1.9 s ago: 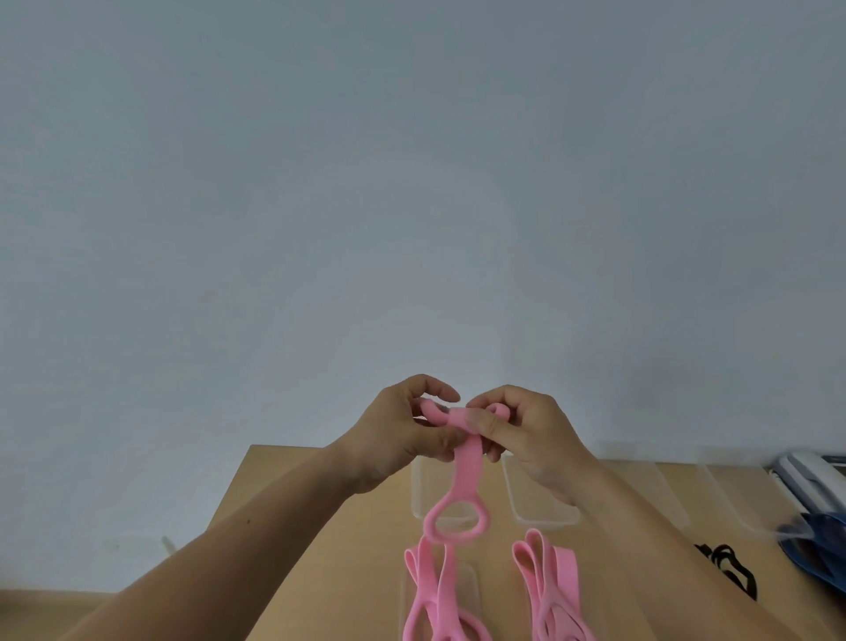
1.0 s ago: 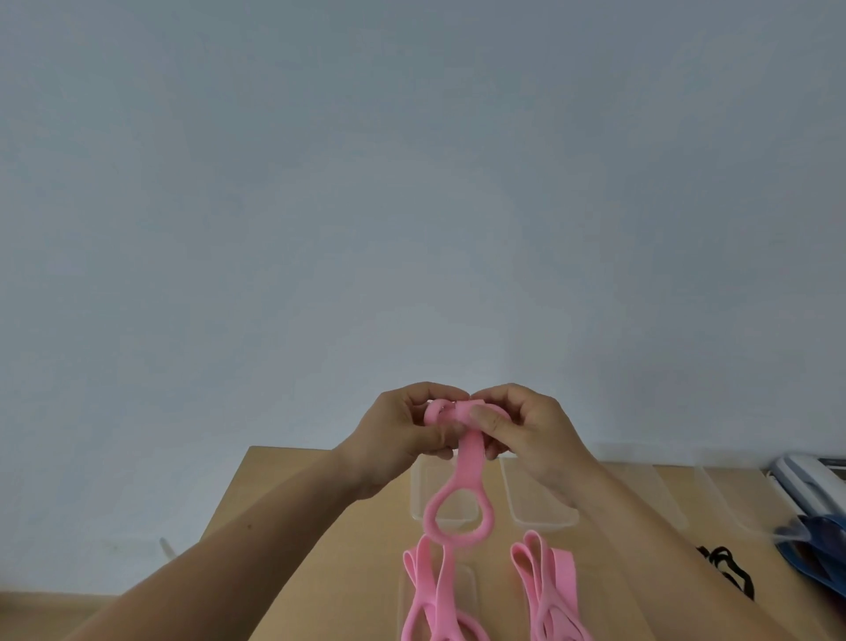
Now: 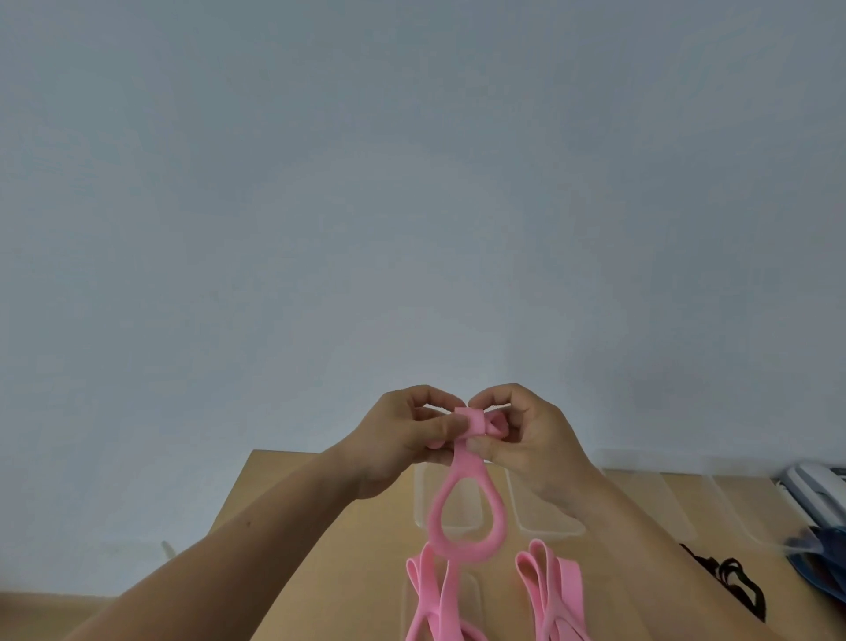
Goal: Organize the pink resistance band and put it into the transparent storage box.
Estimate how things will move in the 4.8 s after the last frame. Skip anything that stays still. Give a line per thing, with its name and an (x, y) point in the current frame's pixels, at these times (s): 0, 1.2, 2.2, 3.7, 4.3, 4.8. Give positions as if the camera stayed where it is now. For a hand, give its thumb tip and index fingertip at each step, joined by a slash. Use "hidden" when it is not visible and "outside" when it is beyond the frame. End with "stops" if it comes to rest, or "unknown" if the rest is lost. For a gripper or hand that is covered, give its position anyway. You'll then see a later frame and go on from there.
pink figure-eight resistance band: (468, 463) (456, 449) (460, 444) (467, 435) (454, 437) (444, 435)
left hand: (466, 424)/(463, 417) (457, 454)/(455, 428) (452, 432)/(454, 435) (447, 424)/(444, 415) (445, 415)/(455, 444) (435, 413)/(446, 440)
right hand: (467, 444)/(470, 410) (462, 419)/(461, 413) (452, 459)/(454, 420) (475, 422)/(472, 416) (479, 434)/(478, 415) (473, 424)/(477, 423)

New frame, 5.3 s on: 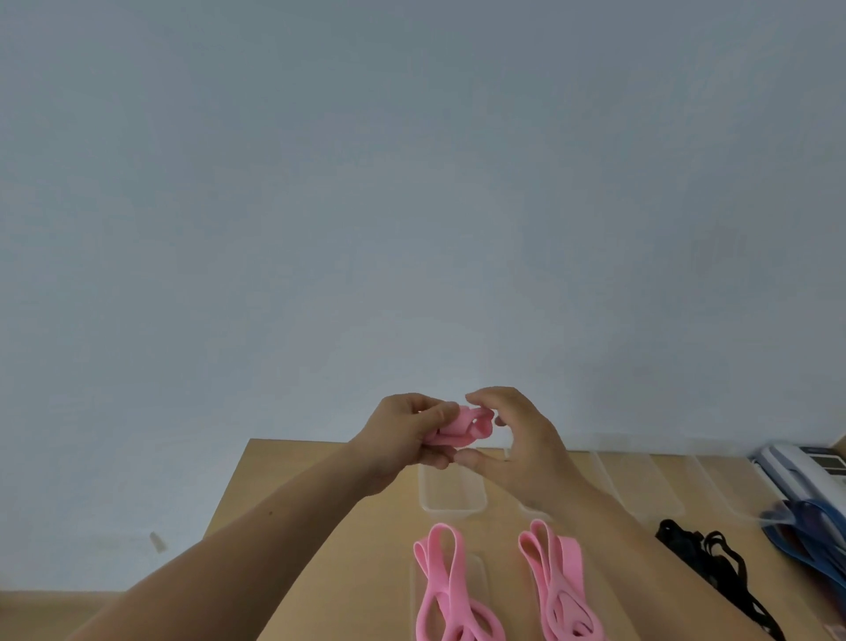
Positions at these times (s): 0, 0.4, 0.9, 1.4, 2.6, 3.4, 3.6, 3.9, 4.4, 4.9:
pink figure-eight resistance band: (463, 424) (445, 458) (454, 451) (439, 461) (446, 454) (449, 452) (450, 448) (444, 467) stops
pink figure-eight resistance band: (455, 589) (455, 589) (455, 589) (455, 589) (455, 589) (455, 589) (455, 589) (455, 589) (458, 610) (455, 521)
left hand: (451, 405)/(458, 424) (440, 431)/(446, 462) (417, 449)/(412, 451) (422, 464)/(418, 461) (429, 466)/(429, 448) (428, 468)/(439, 445) (429, 464)/(440, 438) (432, 515)/(443, 495) (440, 601)/(454, 577) (451, 520)/(461, 490)
right hand: (455, 454)/(464, 405) (451, 481)/(454, 450) (475, 467)/(469, 450) (458, 456)/(450, 452) (453, 474)/(447, 444) (464, 464)/(453, 439) (469, 463)/(458, 435) (469, 518)/(466, 519) outside/(475, 614) (496, 527)/(496, 537)

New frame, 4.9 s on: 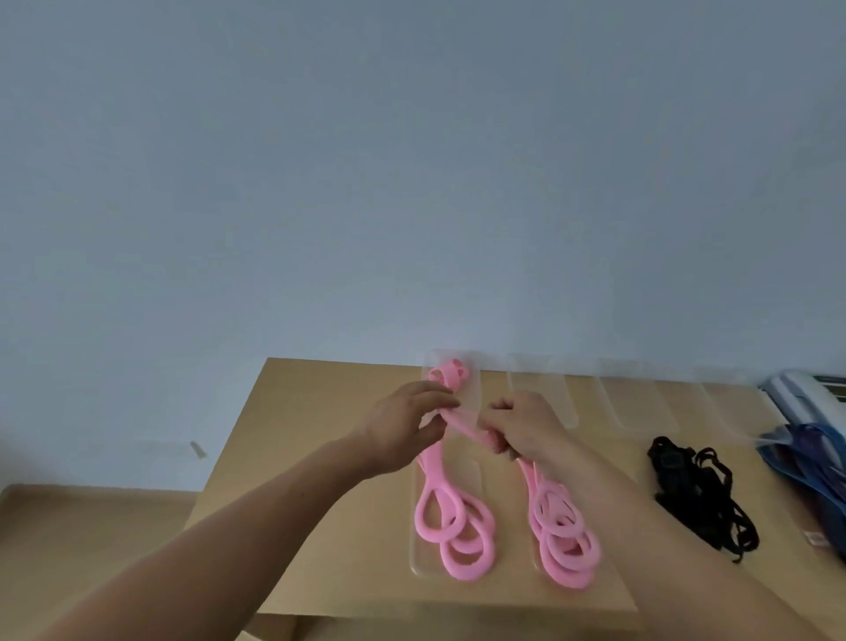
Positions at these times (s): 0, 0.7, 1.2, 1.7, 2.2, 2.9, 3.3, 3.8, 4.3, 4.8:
pink figure-eight resistance band: (452, 426) (473, 416) (502, 415) (472, 416) (491, 402) (466, 383) (486, 394) (482, 394) (489, 400) (480, 388)
left hand: (444, 418)/(455, 394) (491, 305)/(486, 326) (495, 296)/(504, 343) (495, 324)/(494, 325) (485, 333)/(491, 349) (483, 329)/(478, 324) (487, 321)/(486, 343) (501, 337)/(498, 336) (500, 337)/(490, 314) (487, 346)/(487, 332)
right hand: (486, 426)/(485, 434) (512, 296)/(495, 299) (510, 309)/(509, 298) (513, 307)/(505, 327) (501, 328)/(495, 330) (493, 327)/(489, 328) (501, 324)/(496, 317) (505, 336)/(497, 322) (511, 326)/(502, 325) (499, 332)/(490, 324)

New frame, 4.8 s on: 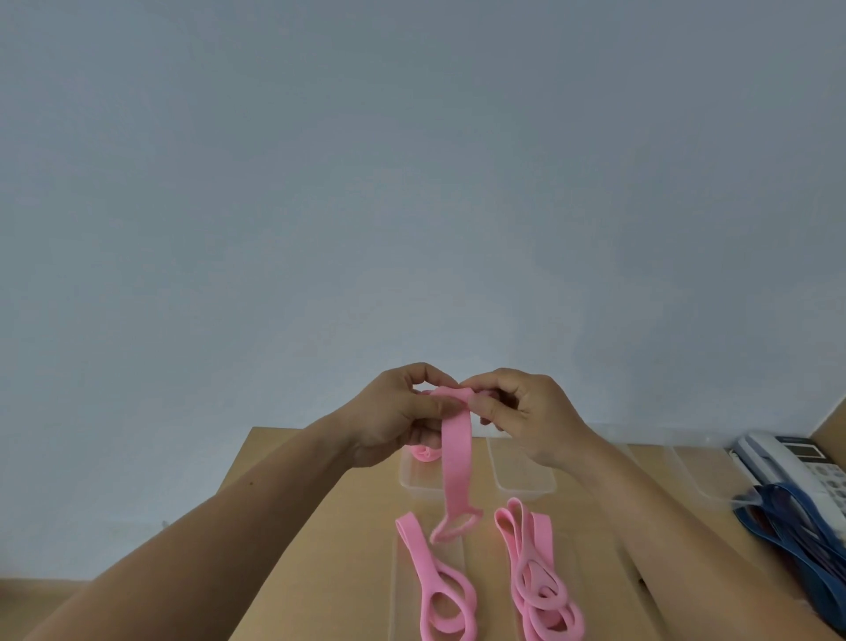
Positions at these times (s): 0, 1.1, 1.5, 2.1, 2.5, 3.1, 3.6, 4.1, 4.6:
pink figure-eight resistance band: (456, 452) (453, 458) (461, 446) (461, 434) (458, 455) (453, 445) (457, 432) stops
right hand: (465, 397)/(456, 390) (461, 393)/(464, 396) (456, 397)/(464, 388) (461, 388)/(459, 393) (452, 385)/(457, 377) (456, 412)/(460, 375) (450, 400)/(457, 395) (448, 415)/(452, 386) (458, 382)/(461, 410)

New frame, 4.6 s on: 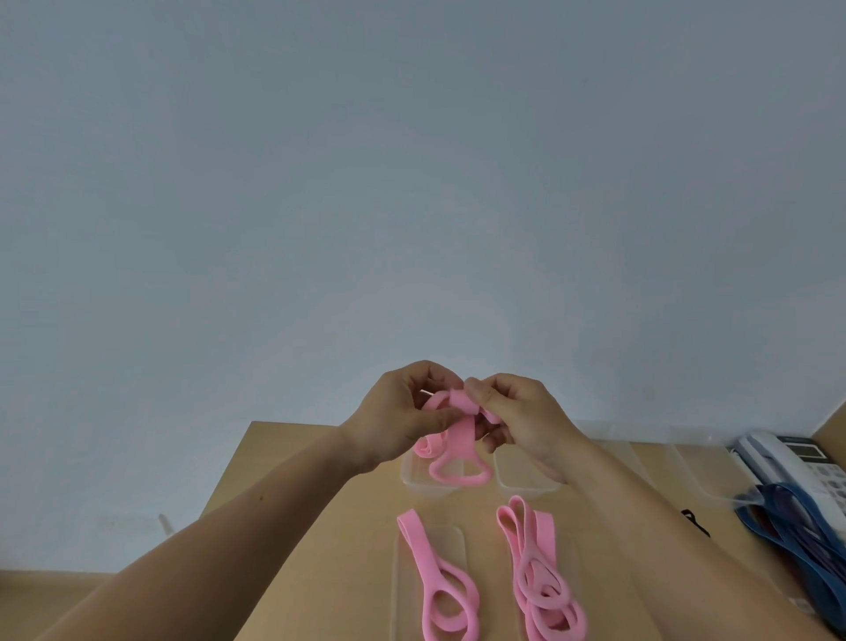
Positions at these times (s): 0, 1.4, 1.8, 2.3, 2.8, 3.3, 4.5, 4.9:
pink figure-eight resistance band: (461, 430) (467, 417) (465, 418) (464, 414) (468, 409) (469, 404) (416, 435) (432, 444)
left hand: (460, 413)/(459, 392) (461, 424)/(455, 393) (455, 409)/(452, 414) (470, 424)/(465, 393) (453, 417)/(455, 394) (448, 405)/(440, 398) (407, 421)/(411, 432) (406, 436)/(408, 439)
right hand: (465, 380)/(467, 408) (460, 401)/(465, 391) (456, 433)/(461, 395) (473, 389)/(467, 384) (458, 415)/(464, 389) (464, 409)/(472, 383) (422, 461)/(425, 420) (446, 463)/(442, 441)

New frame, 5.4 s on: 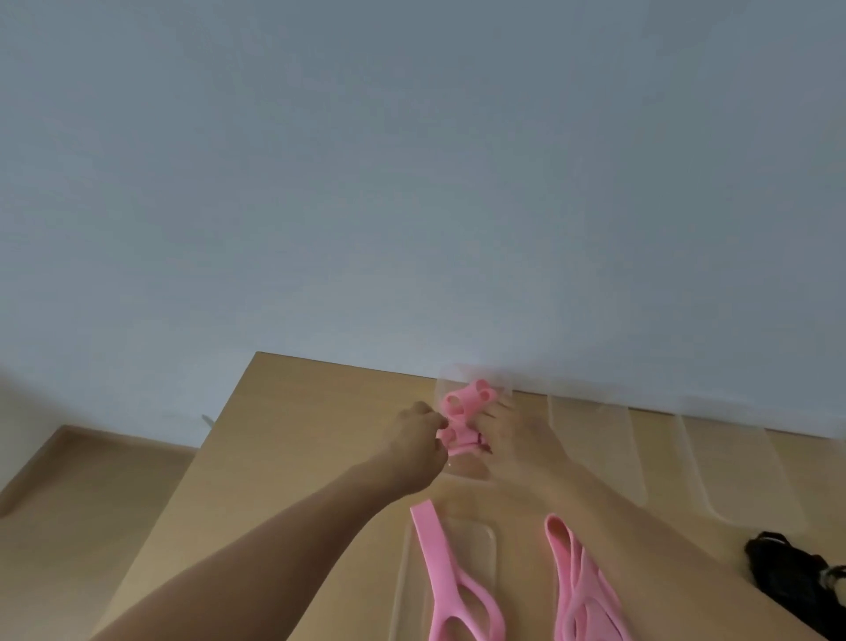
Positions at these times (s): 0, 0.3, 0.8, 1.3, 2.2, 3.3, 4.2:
pink figure-eight resistance band: (460, 435) (465, 427) (469, 429) (457, 437) (457, 472) stops
pink figure-eight resistance band: (446, 585) (446, 585) (446, 585) (446, 585) (454, 590) (522, 606) (516, 549)
left hand: (437, 438)/(444, 422) (431, 443)/(454, 424) (446, 440)/(456, 418) (433, 449)/(452, 421) (404, 637)/(460, 581) (570, 449)/(546, 484) (564, 472)/(559, 461)
right hand: (471, 437)/(465, 417) (475, 436)/(466, 408) (482, 452)/(480, 437) (477, 461)/(476, 440) outside (627, 454)/(606, 458) (585, 451)/(565, 461)

